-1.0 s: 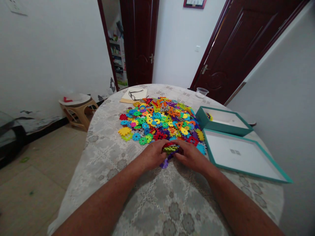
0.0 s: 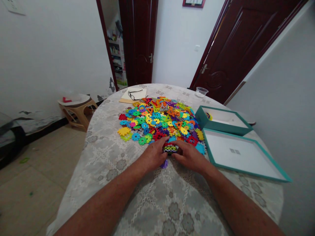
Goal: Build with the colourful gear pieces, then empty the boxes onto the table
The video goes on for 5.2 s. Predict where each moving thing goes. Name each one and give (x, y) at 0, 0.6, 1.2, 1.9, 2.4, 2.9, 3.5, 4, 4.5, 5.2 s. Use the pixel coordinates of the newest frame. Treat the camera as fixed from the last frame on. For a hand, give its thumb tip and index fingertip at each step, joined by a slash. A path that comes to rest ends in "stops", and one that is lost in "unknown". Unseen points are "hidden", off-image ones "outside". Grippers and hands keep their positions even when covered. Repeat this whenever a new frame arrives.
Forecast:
stack of green, yellow and dark gear pieces: (172, 149) (172, 150) (170, 148) (216, 110) (217, 120) stops
stack of red, yellow and blue gear pieces: hidden hidden hidden (192, 139) (192, 139) (192, 139) (190, 140) (179, 142) (173, 146) (167, 147)
light blue square frame piece: hidden hidden hidden (178, 148) (178, 148) (178, 148) (178, 148) (175, 149) (172, 158) (172, 158)
left hand: (165, 153)/(170, 138) (164, 154)/(170, 137) (165, 150)/(169, 138) (159, 136)/(159, 128) (158, 139)/(159, 134) (159, 138)/(159, 135) (163, 149)/(167, 144) (165, 159)/(171, 148) (166, 154)/(170, 145) (167, 149)/(168, 143)
right hand: (174, 155)/(169, 146) (175, 157)/(170, 147) (172, 155)/(169, 149) (214, 110)/(217, 110) (212, 114)/(214, 116) (212, 110)/(213, 115) (187, 153)/(189, 140) (178, 157)/(177, 143) (177, 150)/(173, 146) (187, 144)/(182, 143)

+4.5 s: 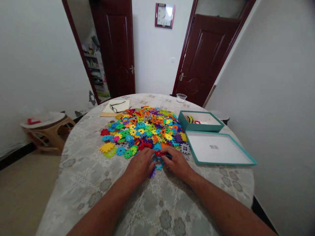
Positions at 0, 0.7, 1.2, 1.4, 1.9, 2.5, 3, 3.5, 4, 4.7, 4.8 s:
stack of red, yellow and blue gear pieces: (159, 154) (154, 156) (153, 155) (153, 155) (157, 155) (161, 163) (149, 159) (153, 161) (160, 160) stops
light blue square frame piece: (158, 165) (158, 165) (158, 165) (158, 165) (158, 165) (157, 166) (157, 166) (164, 171) (161, 156) hidden hidden
left hand: (153, 163)/(157, 154) (153, 159)/(154, 152) (153, 158)/(153, 155) (153, 158)/(154, 153) (155, 158)/(155, 160) (157, 165)/(161, 157) (146, 162)/(146, 161) (150, 165)/(152, 165) (156, 165)/(158, 165) (159, 165)/(158, 162) (159, 164)/(158, 161)
right hand: (163, 157)/(159, 154) (172, 150)/(167, 149) (170, 176)/(164, 165) (169, 179)/(165, 165) (170, 153)/(170, 152) (165, 159)/(163, 165) (162, 174)/(161, 169) (165, 178)/(162, 166) (168, 154)/(167, 157) (180, 151)/(177, 150) (185, 155)/(185, 153)

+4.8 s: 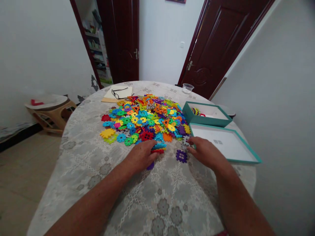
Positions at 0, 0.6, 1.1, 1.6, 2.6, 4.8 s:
stack of red, yellow and blue gear pieces: (159, 148) (162, 151) (162, 151) (165, 150) (165, 149) (199, 112)
dark purple square gear piece: (182, 156) (179, 146) hidden hidden hidden hidden
left hand: (159, 153)/(159, 150) (161, 156)/(160, 153) (159, 155)/(164, 145) (157, 152)/(162, 141) (158, 156)/(165, 140) (144, 139)/(147, 135)
right hand: (187, 147)/(187, 144) (181, 147)/(180, 151) (169, 148)/(163, 148) (168, 156)/(163, 146) (164, 155)/(161, 149) unknown

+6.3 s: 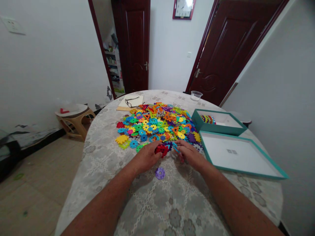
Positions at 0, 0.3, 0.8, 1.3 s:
red square gear piece: (161, 151) (165, 154) (168, 156) (168, 157)
left hand: (160, 154)/(165, 149) (162, 159)/(167, 154) (166, 158)/(169, 155) (165, 158)/(169, 156)
right hand: (178, 147)/(173, 145) (173, 148)/(171, 152) (174, 162)/(170, 155) (178, 157)/(172, 152)

